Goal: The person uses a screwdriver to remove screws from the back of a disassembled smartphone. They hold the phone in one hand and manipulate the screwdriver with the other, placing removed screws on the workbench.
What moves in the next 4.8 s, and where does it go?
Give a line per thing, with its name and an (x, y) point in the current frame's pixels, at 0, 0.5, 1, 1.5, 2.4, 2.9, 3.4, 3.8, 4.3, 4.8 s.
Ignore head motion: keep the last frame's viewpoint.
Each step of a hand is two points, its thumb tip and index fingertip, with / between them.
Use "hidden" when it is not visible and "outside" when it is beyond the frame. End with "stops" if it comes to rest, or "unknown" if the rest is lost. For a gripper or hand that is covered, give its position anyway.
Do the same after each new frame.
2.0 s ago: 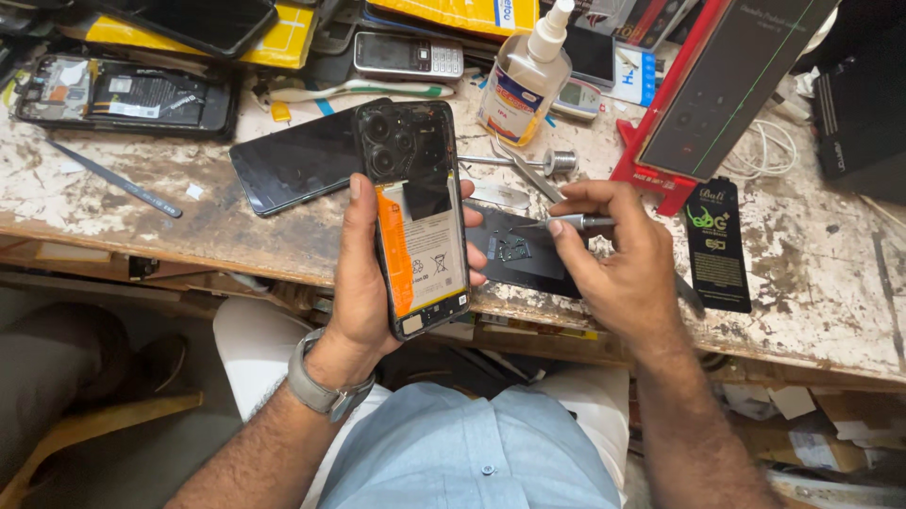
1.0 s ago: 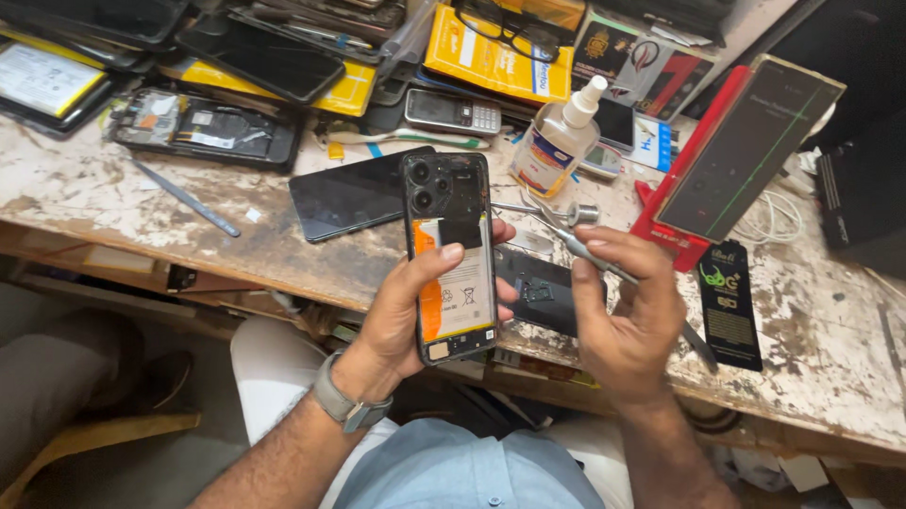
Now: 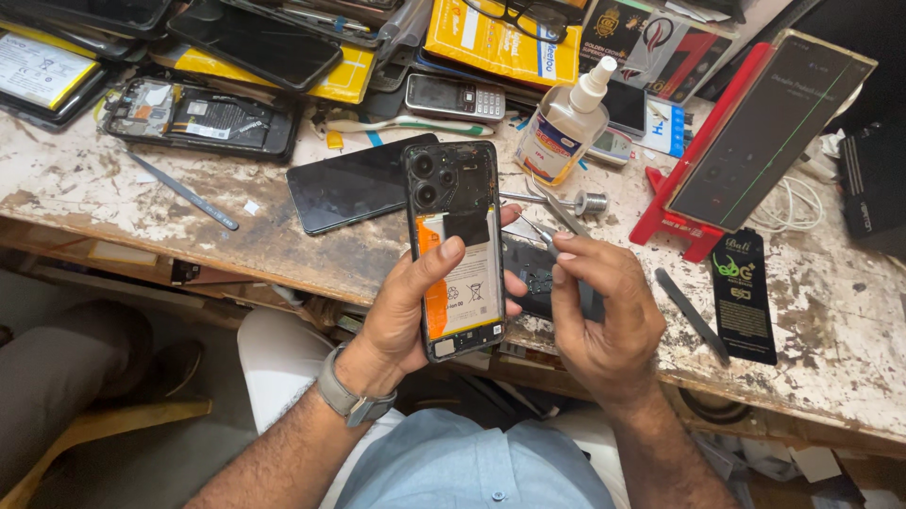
black smartphone with exposed battery and orange tab: (457, 250) (455, 251) (469, 254) (483, 258) (486, 263) (482, 263) (486, 266) (479, 264) (477, 264) (456, 255)
silver precision screwdriver: (558, 249) (560, 250) (552, 262) (524, 256) (549, 248) (543, 245) (543, 247) (540, 245) (531, 242) (641, 223)
left hand: (453, 239)/(507, 213) (453, 240)/(506, 216) (410, 209)/(513, 218) (434, 216)/(522, 230) (442, 223)/(517, 235) (440, 223)/(516, 249) (443, 230)/(516, 247) (433, 224)/(510, 249) (429, 226)/(507, 246) (400, 217)/(498, 220)
right hand: (555, 267)/(569, 261) (558, 270)/(570, 263) (560, 283)/(588, 270) (526, 277)/(547, 261) (556, 272)/(573, 229) (556, 270)/(583, 244) (548, 259)/(553, 225) (547, 260)/(551, 217) (530, 264)/(544, 223) (631, 233)/(679, 211)

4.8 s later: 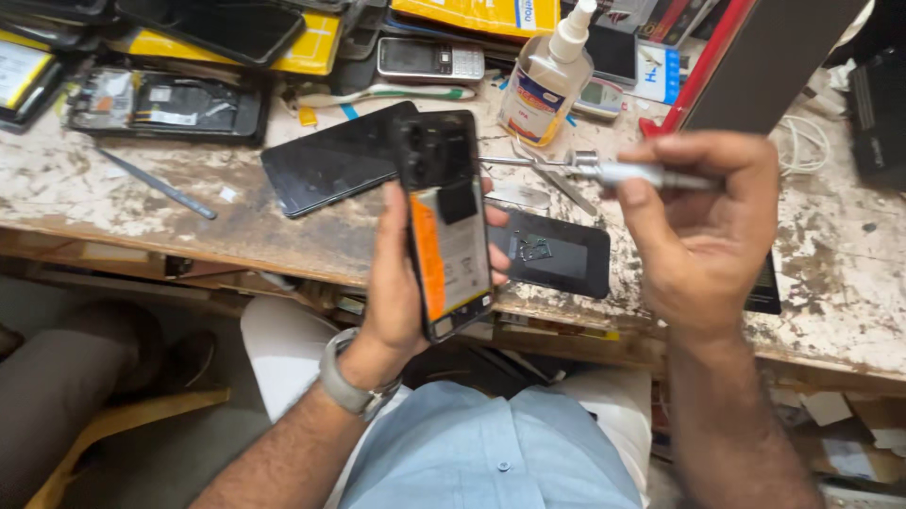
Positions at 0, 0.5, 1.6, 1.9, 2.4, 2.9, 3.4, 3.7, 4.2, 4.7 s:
black smartphone with exposed battery and orange tab: (444, 225) (431, 224) (459, 237) (474, 237) (478, 240) (478, 237) (474, 235) (466, 230) stops
silver precision screwdriver: (634, 175) (577, 233) (618, 237) (604, 237) (588, 240) (587, 241) stops
left hand: (382, 190)/(486, 185) (361, 188)/(475, 178) (394, 188)/(511, 197) (409, 202)/(509, 185) (414, 207)/(516, 194) (412, 203)/(513, 184) (410, 195)/(514, 184) (393, 185)/(505, 174) stops
right hand: (624, 187)/(673, 159) (574, 236)/(593, 215) (614, 259)/(646, 249) (602, 257)/(632, 250) (581, 263)/(609, 260) (579, 265)/(606, 261) (579, 266)/(605, 261) (579, 264)/(602, 260) (573, 265)/(590, 258) (575, 264)/(593, 258)

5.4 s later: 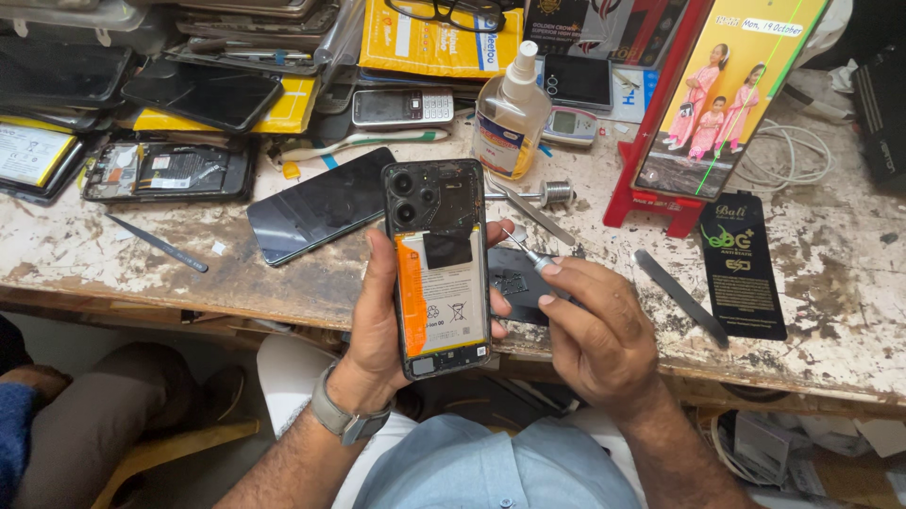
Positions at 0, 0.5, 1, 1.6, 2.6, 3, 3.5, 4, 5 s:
black smartphone with exposed battery and orange tab: (439, 269) (439, 269) (371, 225) (371, 227) (378, 228) (379, 231) (378, 233) (373, 232) (365, 231)
silver precision screwdriver: (548, 267) (565, 267) (520, 308) (510, 305) (502, 306) (499, 299) (503, 296) (507, 295) (546, 295)
left hand: (360, 232)/(478, 212) (359, 238)/(480, 214) (286, 217)/(405, 172) (288, 227)/(407, 174) (302, 232)/(413, 178) (306, 234)/(410, 181) (303, 233)/(408, 184) (300, 238)/(402, 185) (290, 239)/(399, 184)
right hand: (545, 302)/(548, 301) (562, 291)/(574, 291) (531, 325)/(550, 316) (518, 328)/(530, 317) (512, 333)/(508, 314) (507, 311)/(503, 282) (511, 308)/(503, 280) (510, 300)/(501, 268) (544, 299)/(566, 271)

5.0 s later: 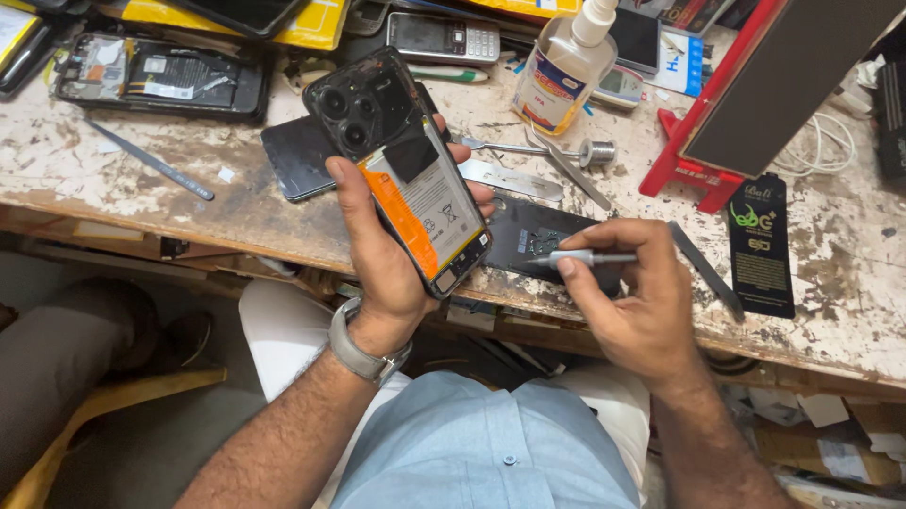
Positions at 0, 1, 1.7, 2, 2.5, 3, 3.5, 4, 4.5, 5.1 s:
black smartphone with exposed battery and orange tab: (401, 171) (404, 170) (404, 171) (404, 170) (406, 170) (408, 170) (426, 174) (418, 173) (420, 172) (413, 169)
silver precision screwdriver: (575, 259) (570, 237) (570, 237) (571, 236) (569, 237) (564, 239) (550, 239) (553, 237) (547, 238) (544, 239)
left hand: (324, 169)/(436, 124) (314, 145)/(437, 118) (315, 148)/(437, 117) (315, 148)/(437, 119) (321, 149)/(440, 117) (327, 154)/(442, 120) (359, 161)/(458, 125) (350, 162)/(450, 124) (352, 158)/(450, 126) (339, 154)/(443, 123)
right hand: (571, 262)/(600, 235) (565, 252)/(600, 226) (564, 249)/(601, 223) (567, 248)/(601, 223) (564, 249)/(598, 224) (560, 253)/(586, 229) (558, 247)/(554, 223) (559, 237)/(554, 209) (555, 245)/(551, 215) (538, 256)/(543, 228)

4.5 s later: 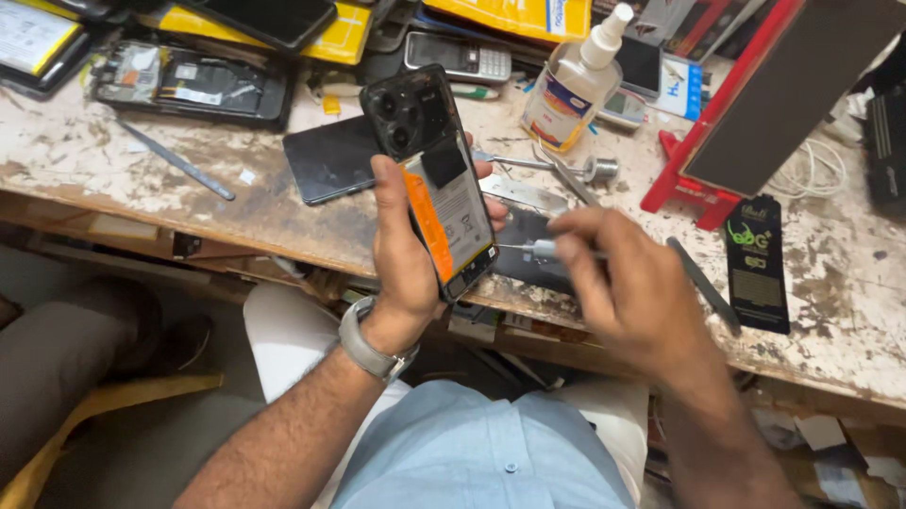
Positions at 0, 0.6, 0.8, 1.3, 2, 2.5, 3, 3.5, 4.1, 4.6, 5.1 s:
black smartphone with exposed battery and orange tab: (432, 182) (426, 179) (423, 180) (412, 183) (416, 183) (433, 185) (430, 185) (430, 187) (433, 193) (535, 291) (509, 379)
silver precision screwdriver: (552, 249) (549, 250) (577, 231) (533, 255) (561, 239) (633, 276) (623, 284) (589, 308) (560, 298) (641, 304) (629, 320)
left hand: (370, 167)/(462, 140) (357, 162)/(456, 138) (355, 155)/(452, 131) (353, 159)/(454, 133) (348, 159)/(453, 130) (457, 210)/(465, 137) (455, 209)/(462, 137) (447, 198)/(465, 135) (473, 228)/(469, 126) (414, 322)/(522, 284) (515, 371)/(547, 354)
right hand: (560, 256)/(557, 227) (543, 266)/(549, 239) (574, 236)/(588, 212) (514, 299)/(468, 247) (548, 279)/(499, 233) (617, 263)/(589, 224) (613, 265)/(586, 226) (588, 277)/(557, 247) (535, 291)/(523, 272) (625, 248)/(595, 250) (584, 304)/(581, 292)

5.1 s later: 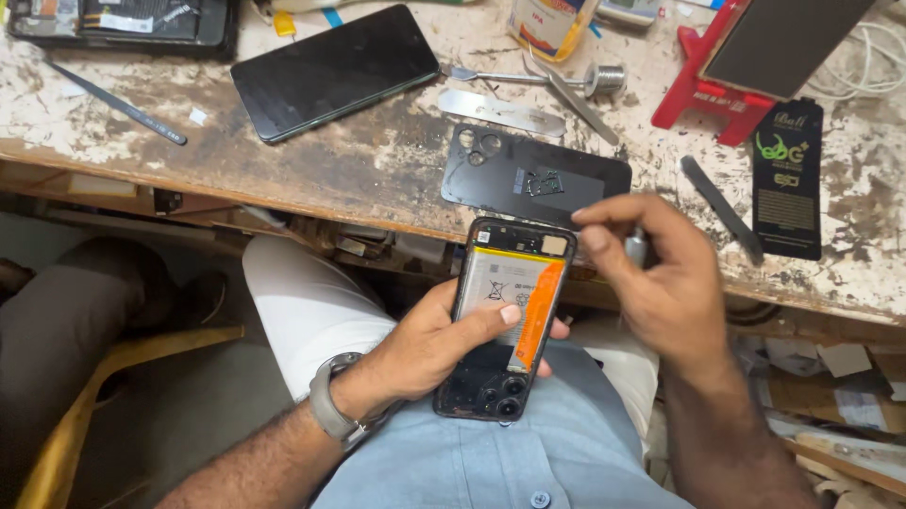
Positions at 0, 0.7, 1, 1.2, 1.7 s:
black smartphone with exposed battery and orange tab: (504, 320) (502, 320) (502, 329) (502, 330) (545, 335)
silver precision screwdriver: (636, 250) (608, 282) (609, 293) (611, 292) hidden
left hand: (509, 311)/(545, 291) (508, 328)/(541, 295) (507, 338)/(540, 308) (506, 337)/(540, 306) (515, 311)/(576, 247)
right hand: (585, 236)/(582, 222) (546, 289)/(541, 262) (551, 293)/(543, 273) (552, 291)/(545, 271) (666, 317)/(589, 287)

